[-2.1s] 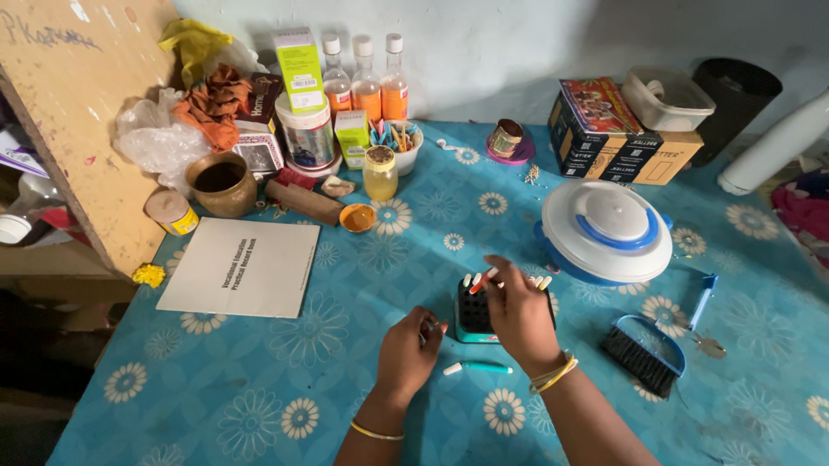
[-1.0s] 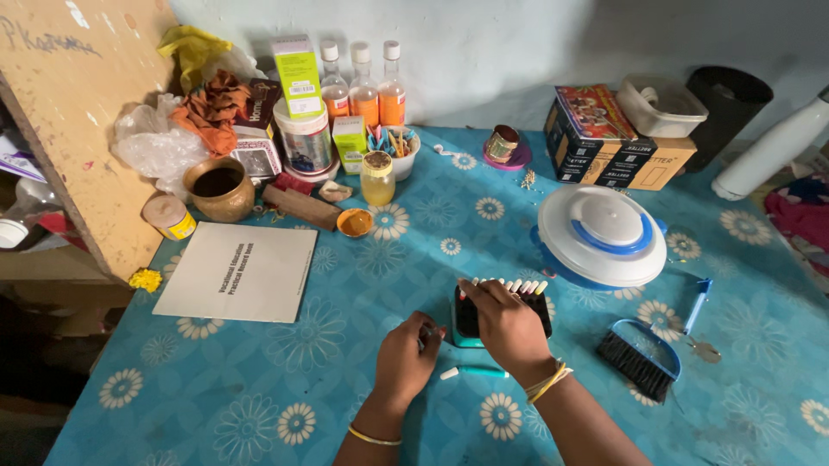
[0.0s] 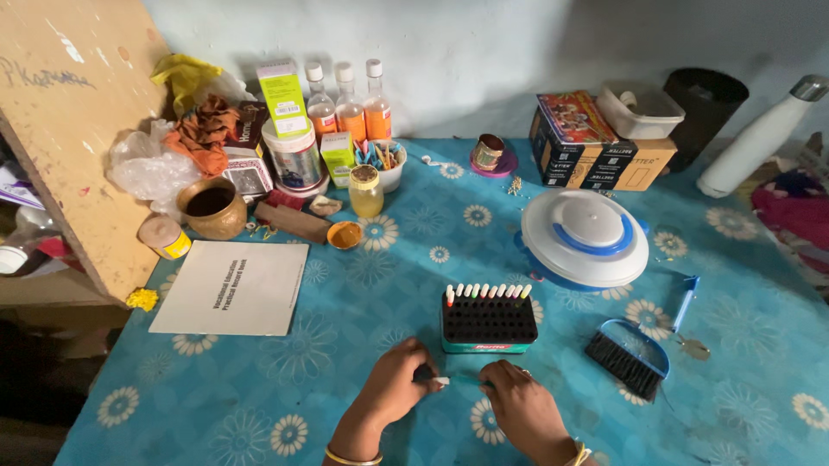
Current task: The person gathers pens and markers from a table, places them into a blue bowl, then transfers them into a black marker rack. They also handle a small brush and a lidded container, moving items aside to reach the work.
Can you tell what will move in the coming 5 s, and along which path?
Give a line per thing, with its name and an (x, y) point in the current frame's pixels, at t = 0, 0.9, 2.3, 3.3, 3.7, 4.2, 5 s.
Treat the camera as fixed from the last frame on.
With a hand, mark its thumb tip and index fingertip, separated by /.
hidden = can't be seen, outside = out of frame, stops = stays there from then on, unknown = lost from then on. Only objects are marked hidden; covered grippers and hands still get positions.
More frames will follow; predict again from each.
teal marker with white cap: (465, 381) (469, 400) (483, 407) (478, 403) (479, 295) (458, 296) (457, 298)
left hand: (441, 391)/(432, 378) (443, 404)/(444, 399) (463, 412)/(465, 401) (474, 419)/(468, 400) (428, 380)/(423, 368) stops
right hand: (485, 390)/(488, 382) (495, 411)/(498, 401) (502, 419)/(502, 404) (480, 416)/(481, 378) (488, 293)/(492, 274) (463, 288)/(464, 270) (458, 302)/(454, 292)

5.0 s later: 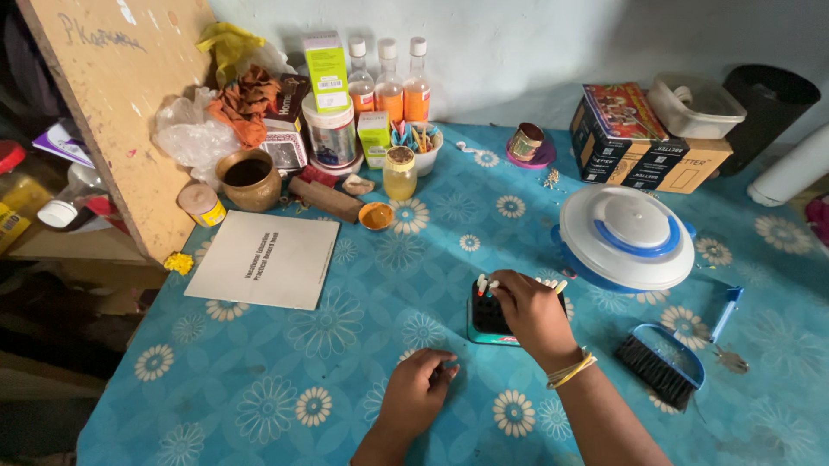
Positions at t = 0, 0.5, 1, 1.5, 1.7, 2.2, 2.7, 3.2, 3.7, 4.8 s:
right hand: (496, 291)/(493, 280) (494, 294)/(495, 283) (495, 292)/(492, 279) (495, 294)/(490, 283) (501, 291)/(494, 277) (517, 323)/(500, 282) (601, 347)/(602, 323) (605, 398)/(604, 376) (618, 405)/(616, 384) outside/(676, 455)

